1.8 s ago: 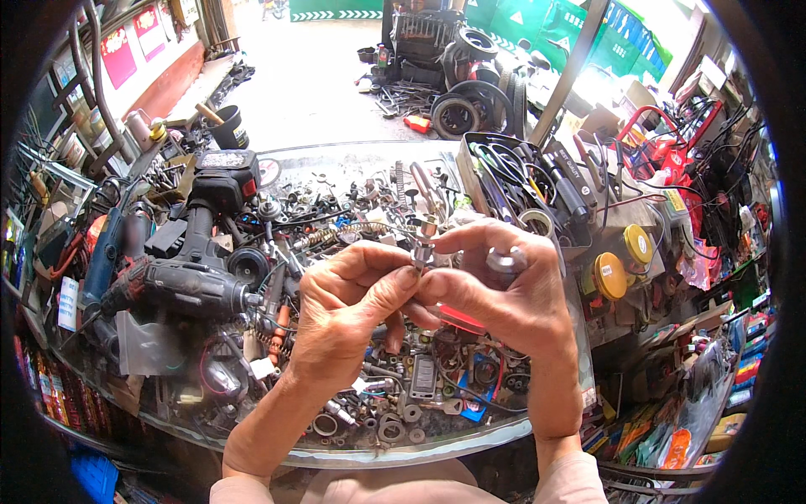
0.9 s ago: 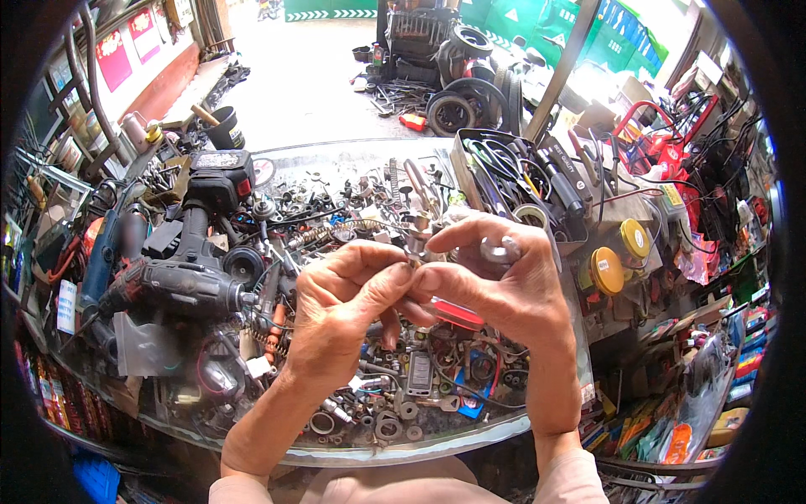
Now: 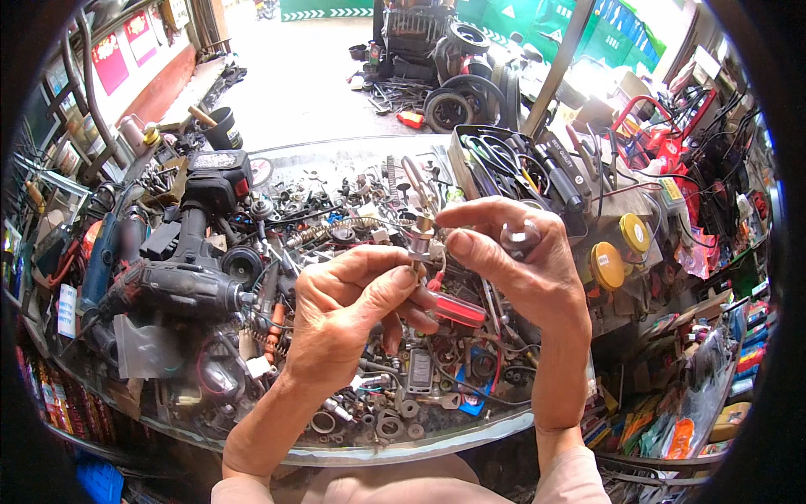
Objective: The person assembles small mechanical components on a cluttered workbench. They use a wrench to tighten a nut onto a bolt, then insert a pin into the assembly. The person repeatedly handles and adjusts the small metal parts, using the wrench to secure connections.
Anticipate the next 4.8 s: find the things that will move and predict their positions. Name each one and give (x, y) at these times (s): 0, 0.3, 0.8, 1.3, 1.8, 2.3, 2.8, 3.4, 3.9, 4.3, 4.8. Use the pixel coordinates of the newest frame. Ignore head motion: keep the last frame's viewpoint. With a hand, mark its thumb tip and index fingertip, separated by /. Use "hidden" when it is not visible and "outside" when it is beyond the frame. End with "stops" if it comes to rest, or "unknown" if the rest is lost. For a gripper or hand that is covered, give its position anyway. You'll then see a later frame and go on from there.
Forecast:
silver open-end wrench: (518, 242) (526, 254) (484, 257) (449, 261) (433, 254) (502, 262) (509, 264) (481, 262) (493, 271) (503, 269) (503, 274)
bolt with metal sleeve and nut: (421, 246) (438, 263) (408, 265) (412, 268) (416, 272) (420, 275) (422, 262) (417, 268) (416, 266) (417, 267) (416, 276)
left hand: (405, 273)/(419, 264) (418, 281)/(434, 273) (411, 279)/(419, 273) (386, 272)/(395, 256) (370, 275)/(379, 262) (398, 284)/(396, 274) (395, 269)/(396, 260) (407, 276)/(404, 261) (407, 263)/(420, 275) (406, 268)/(404, 253) (395, 260)/(406, 250)
right hand: (453, 240)/(445, 224) (453, 252)/(437, 230) (423, 263)/(442, 269) (424, 263)/(437, 253) (411, 253)/(422, 249) (440, 271)/(442, 264) (435, 275)/(445, 252) (413, 263)/(425, 268) (424, 269)/(433, 270) (426, 273)/(434, 265) (426, 276)/(431, 267)

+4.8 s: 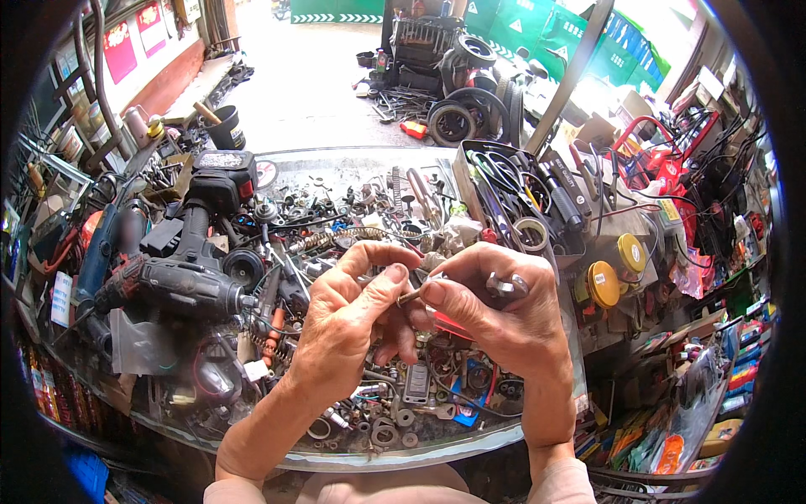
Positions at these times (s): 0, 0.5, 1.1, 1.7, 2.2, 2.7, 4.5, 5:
silver open-end wrench: (505, 290) (508, 286) (505, 289) (512, 288) (515, 283) (512, 283) (523, 285) (525, 281)
bolt with metal sleeve and nut: (421, 289) (421, 283) (422, 283) (424, 282) (430, 273) stops
left hand: (402, 272)/(411, 262) (405, 273)/(408, 257) (403, 271)/(421, 273) (402, 273)/(417, 266) (403, 262)/(415, 258) (400, 267)/(421, 271) (394, 255)/(419, 310) (401, 260)/(425, 270)
right hand: (431, 289)/(436, 281) (432, 284)/(439, 277) (432, 284)/(438, 274) (437, 283)/(442, 274) (439, 278)/(445, 269) (437, 280)/(445, 271) (443, 281)/(452, 268) (447, 274)/(454, 267)

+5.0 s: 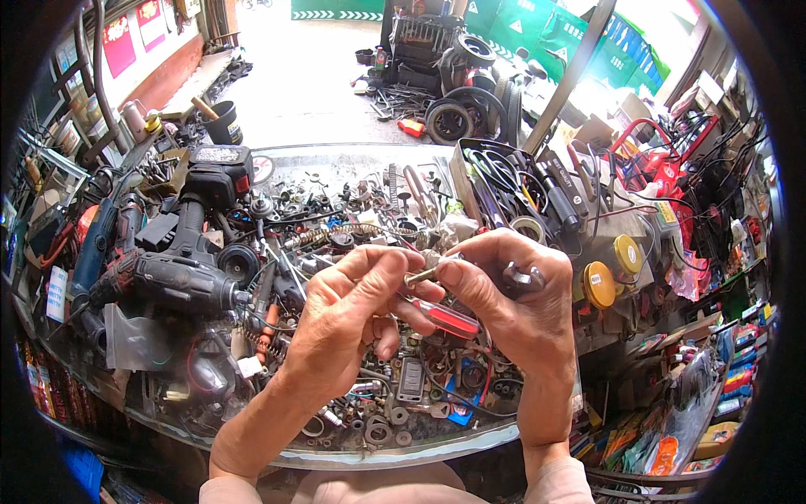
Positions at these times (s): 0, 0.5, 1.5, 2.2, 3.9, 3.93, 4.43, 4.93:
silver open-end wrench: (521, 280) (526, 280) (519, 285) (490, 329) (479, 316) (482, 309) (510, 277) (520, 296)
bolt with metal sleeve and nut: (427, 272) (433, 273) (433, 273) (396, 243) (381, 238) (385, 238) (429, 280) (433, 299)
left hand: (397, 256)/(422, 267) (412, 261)/(425, 260) (419, 285)/(435, 285) (390, 268)/(397, 254) (380, 257)/(385, 251) (384, 259)/(389, 253) (417, 293)/(424, 287) (422, 311)/(432, 300)
right hand: (444, 271)/(450, 264) (447, 270)/(453, 264) (443, 274)/(450, 261) (429, 334)/(419, 278) (463, 232)/(436, 235) (466, 234)/(439, 239) (439, 277)/(434, 258) (451, 300)/(443, 287)

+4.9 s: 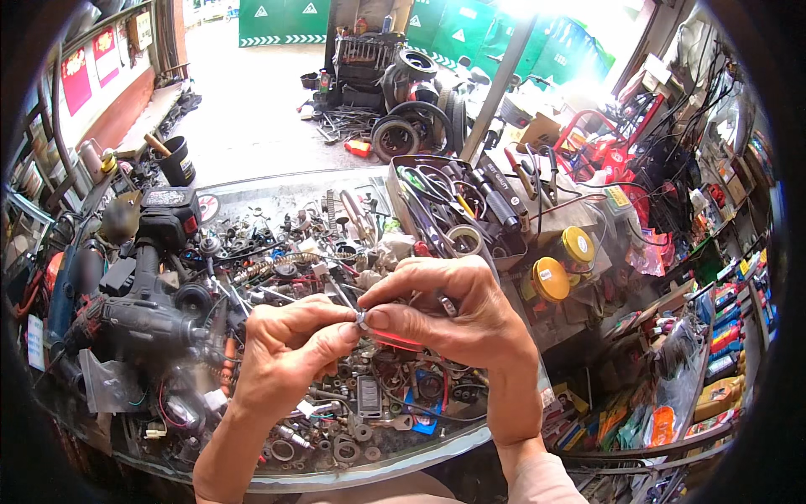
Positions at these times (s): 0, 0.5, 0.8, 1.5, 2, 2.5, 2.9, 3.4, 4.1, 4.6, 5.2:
silver open-end wrench: (446, 306) (459, 308) (459, 307) (456, 298) (452, 297) (464, 309) (455, 301) (454, 302) (450, 290) (443, 293) (405, 346)
bolt with metal sleeve and nut: (363, 319) (369, 320) (370, 319) (373, 313) (370, 303) (377, 322) (369, 316) (371, 317) (372, 304) (352, 284) (355, 308)
left hand: (355, 331)/(365, 319) (350, 327)/(364, 332) (353, 326)/(367, 329) (363, 325)/(371, 317) (361, 320)/(371, 309) (362, 332)/(381, 330) (365, 327)/(370, 311) (366, 328)/(370, 314) (364, 325)/(371, 314) (339, 306)/(349, 299) (354, 311)/(367, 321)
right hand: (375, 318)/(369, 306) (381, 321)/(384, 295) (382, 321)/(387, 301) (380, 303)/(386, 293) (375, 299)/(375, 278) (384, 321)/(388, 294) (369, 302)/(388, 291) (371, 302)/(386, 293) (380, 279)/(382, 274) (376, 287)/(366, 260) (536, 253)/(440, 276)

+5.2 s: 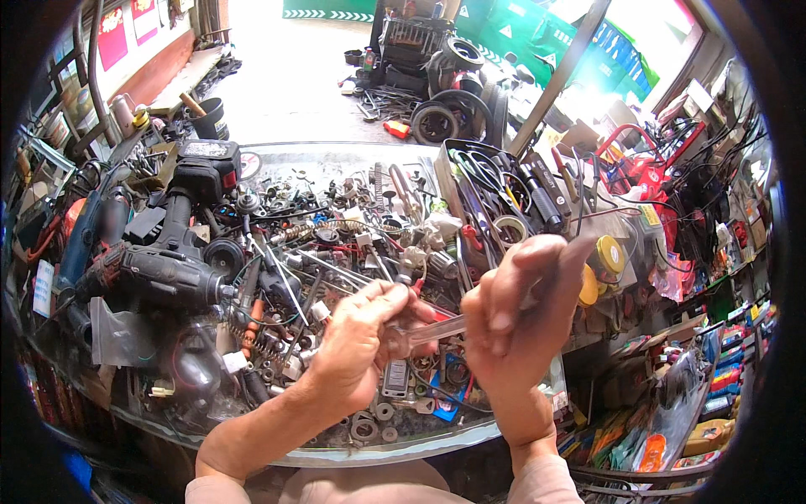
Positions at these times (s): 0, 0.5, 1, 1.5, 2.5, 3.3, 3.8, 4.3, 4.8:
silver open-end wrench: (463, 324) (428, 299) (487, 276) (484, 271) (487, 297) (467, 302) (455, 231) (461, 314) (460, 259)
bolt with metal sleeve and nut: (403, 282) (367, 248) (351, 210) (386, 233) (450, 380) (431, 367) (368, 227) (375, 252) (384, 280)
left hand: (402, 285)/(413, 297) (363, 266)/(372, 275) (335, 233)/(360, 242) (360, 259)/(395, 246) (419, 388)/(436, 370) (422, 364)/(427, 355) (339, 241)/(366, 243) (411, 346)/(414, 339) (355, 293)/(383, 295)
right hand: (597, 249)/(510, 257) (372, 309)/(369, 303) (480, 291)/(464, 246) (489, 315)/(466, 273) (526, 221)/(504, 244) (448, 267)/(462, 272) (507, 216)/(480, 210) (417, 335)/(435, 309) (515, 218)/(484, 223)

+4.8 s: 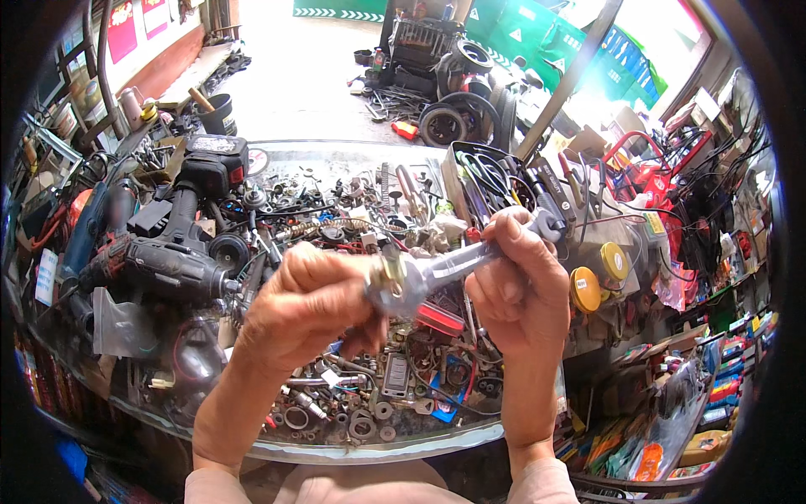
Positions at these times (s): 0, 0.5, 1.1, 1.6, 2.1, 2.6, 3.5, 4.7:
silver open-end wrench: (463, 260) (478, 299) (456, 228) (472, 285) (450, 309) (447, 223) (453, 263) (444, 216)
bolt with metal sleeve and nut: (387, 278) (423, 335) (358, 224) (410, 314) (427, 381) (361, 209) (390, 299) (356, 208)
left hand: (358, 291)/(386, 293) (406, 337)/(410, 332) (333, 238)/(362, 249) (410, 304)/(414, 313) (421, 377)/(414, 372) (335, 231)/(364, 242) (360, 300)/(390, 302) (337, 218)/(363, 235)
right hand: (519, 221)/(488, 225) (456, 295)/(464, 278) (514, 212)/(483, 209) (476, 275)/(475, 263) (430, 291)/(443, 287) (509, 211)/(468, 204) (493, 217)/(470, 225) (476, 222)/(453, 200)

